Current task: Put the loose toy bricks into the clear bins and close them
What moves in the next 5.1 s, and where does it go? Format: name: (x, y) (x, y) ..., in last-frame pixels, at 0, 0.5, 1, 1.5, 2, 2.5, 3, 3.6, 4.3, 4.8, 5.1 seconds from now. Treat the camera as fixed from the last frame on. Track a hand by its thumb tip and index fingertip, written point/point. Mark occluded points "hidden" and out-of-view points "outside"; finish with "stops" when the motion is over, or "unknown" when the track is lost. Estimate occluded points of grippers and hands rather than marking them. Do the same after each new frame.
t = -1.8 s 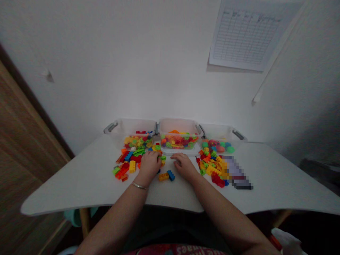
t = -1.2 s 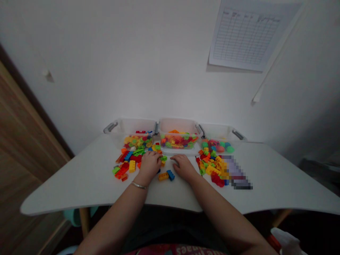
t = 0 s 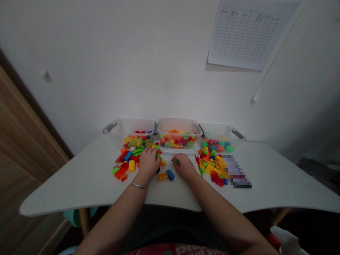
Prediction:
small green brick: (175, 161) (186, 133) (187, 134) hidden hidden hidden hidden hidden hidden hidden hidden
long lime green brick: (138, 152) (138, 152) (138, 152) (138, 152) hidden hidden hidden (166, 158) (170, 158) (181, 135) (181, 132)
left hand: (157, 157)/(160, 151) (158, 158)/(160, 152) (156, 158)/(157, 153) (155, 157)/(155, 154) (151, 155)/(146, 151) (154, 156)/(150, 153) (160, 157)/(164, 155) (160, 159)/(162, 159) (164, 159)/(166, 157) (166, 159)/(168, 156) (168, 164)/(171, 163)
right hand: (176, 163)/(172, 162) (185, 134)/(182, 132) (183, 131)/(180, 132) (185, 136)/(180, 133) (179, 157)/(175, 153) (178, 159)/(174, 155) (176, 161)/(172, 156) (173, 162)/(169, 156) (173, 160)/(171, 158) (186, 138)/(184, 136) (185, 130)/(184, 129)

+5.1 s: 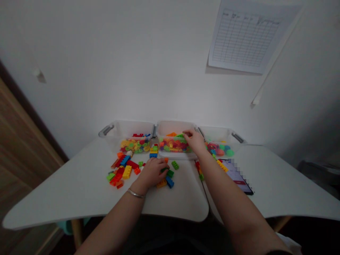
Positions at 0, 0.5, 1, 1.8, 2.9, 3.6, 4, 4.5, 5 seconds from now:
handful of red, yellow and green bricks: hidden (203, 171) (200, 161) (198, 162) (172, 163) (180, 166) stops
handful of mixed small bricks: hidden hidden hidden hidden (207, 161) (200, 160) stops
right hand: (184, 135)/(183, 133) (192, 144)/(188, 139) (196, 166)/(197, 160) (196, 163)/(196, 160) (171, 165)/(168, 160) (197, 162)/(200, 156) (196, 160)/(201, 153) (199, 161)/(202, 159) (197, 160)/(199, 158)

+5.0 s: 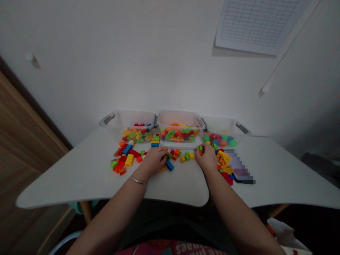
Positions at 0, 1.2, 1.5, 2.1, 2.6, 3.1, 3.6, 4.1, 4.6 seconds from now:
handful of mixed small bricks: (201, 149) (182, 157) (182, 157) (182, 157) (182, 157) hidden hidden hidden hidden
handful of orange, green and yellow bricks: hidden (203, 150) (203, 151) (202, 150) (202, 151) (198, 152) (191, 152) (184, 153) (184, 154)
right hand: (198, 150)/(200, 147) (200, 147)/(204, 143) (199, 149)/(204, 146) (199, 149)/(207, 144) (199, 151)/(203, 147) (196, 151)/(198, 147) (188, 151)/(187, 151) (183, 150)/(180, 149) (204, 151)/(209, 145)

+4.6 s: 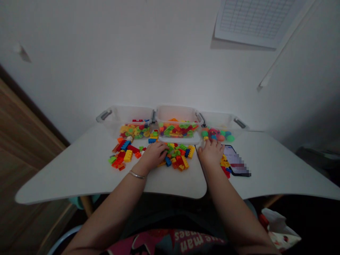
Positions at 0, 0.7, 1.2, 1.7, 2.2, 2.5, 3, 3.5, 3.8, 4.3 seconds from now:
handful of green, blue and yellow bricks: (212, 146) (208, 145) (199, 144) (191, 139) (183, 145) (178, 146) (178, 146) hidden hidden hidden
bunch of red and yellow bricks: (225, 166) (225, 166) (225, 166) (225, 166) (225, 166) (226, 166) (227, 167) (207, 157) (205, 157) (201, 155)
right hand: (202, 146)/(207, 140) (199, 147)/(204, 142) (198, 146)/(199, 144) (192, 137)/(191, 136) (183, 143)/(183, 140) (206, 155)/(210, 148) (202, 153)/(201, 150) (204, 156)/(205, 149) (203, 156)/(211, 148) (199, 157)/(199, 152)

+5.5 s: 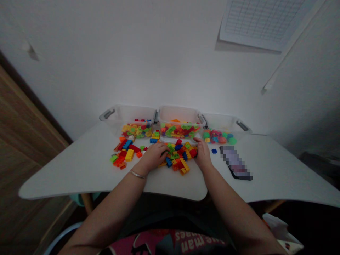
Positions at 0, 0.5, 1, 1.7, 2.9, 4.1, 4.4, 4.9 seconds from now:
small blue brick: (215, 151) (209, 151) (200, 149) (206, 142) (193, 122) stops
small red brick: (193, 152) (193, 153) (193, 153) (193, 153) (193, 153) (195, 148) (201, 131) (195, 121)
right hand: (199, 143)/(193, 139) (208, 155)/(206, 146) (200, 152)/(199, 144) (204, 143)/(205, 138) (196, 136)/(194, 128) (194, 151)/(194, 145) (201, 134)/(198, 128) (192, 126)/(194, 116)

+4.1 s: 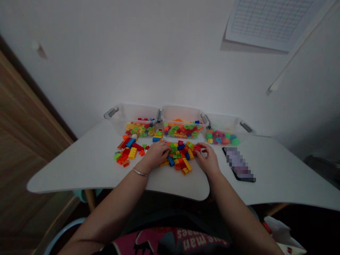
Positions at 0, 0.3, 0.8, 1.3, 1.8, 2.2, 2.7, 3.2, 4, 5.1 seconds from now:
small red brick: (198, 148) (205, 131) (199, 121) (193, 122) (193, 122) (193, 122) (193, 122) (193, 122) (193, 122) hidden
small lime green brick: hidden hidden (189, 144) (189, 144) (190, 146) (191, 146) (192, 146) (200, 135) (201, 124) hidden
right hand: (196, 151)/(197, 145) (205, 133)/(201, 127) (196, 126)/(198, 116) (195, 132)/(195, 120) (191, 148)/(188, 142) (191, 149)/(189, 143) (192, 148)/(190, 142) (200, 139)/(200, 133) (202, 125)/(199, 122) (182, 150)/(177, 141)

